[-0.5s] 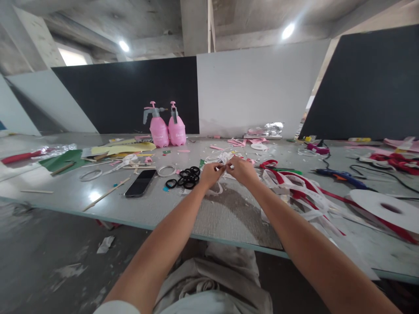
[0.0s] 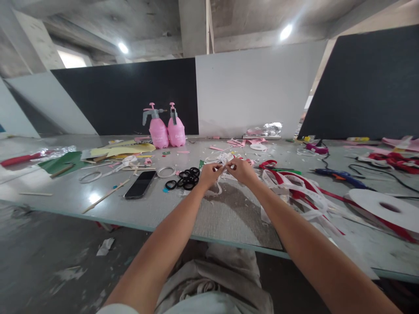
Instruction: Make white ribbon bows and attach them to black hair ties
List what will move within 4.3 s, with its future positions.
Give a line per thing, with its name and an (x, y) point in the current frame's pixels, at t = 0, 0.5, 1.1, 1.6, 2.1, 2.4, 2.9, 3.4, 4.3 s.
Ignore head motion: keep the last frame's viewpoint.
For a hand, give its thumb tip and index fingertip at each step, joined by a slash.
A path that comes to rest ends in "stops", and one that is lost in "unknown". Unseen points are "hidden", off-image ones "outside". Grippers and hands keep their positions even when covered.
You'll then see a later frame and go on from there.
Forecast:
right hand: (228, 167)/(227, 169) (227, 167)/(226, 168) (227, 167)/(226, 168) (228, 167)/(226, 168) (227, 167)/(226, 168) (227, 168)/(226, 168) (227, 169)/(227, 168) (230, 164)/(230, 169) (233, 157)/(234, 161)

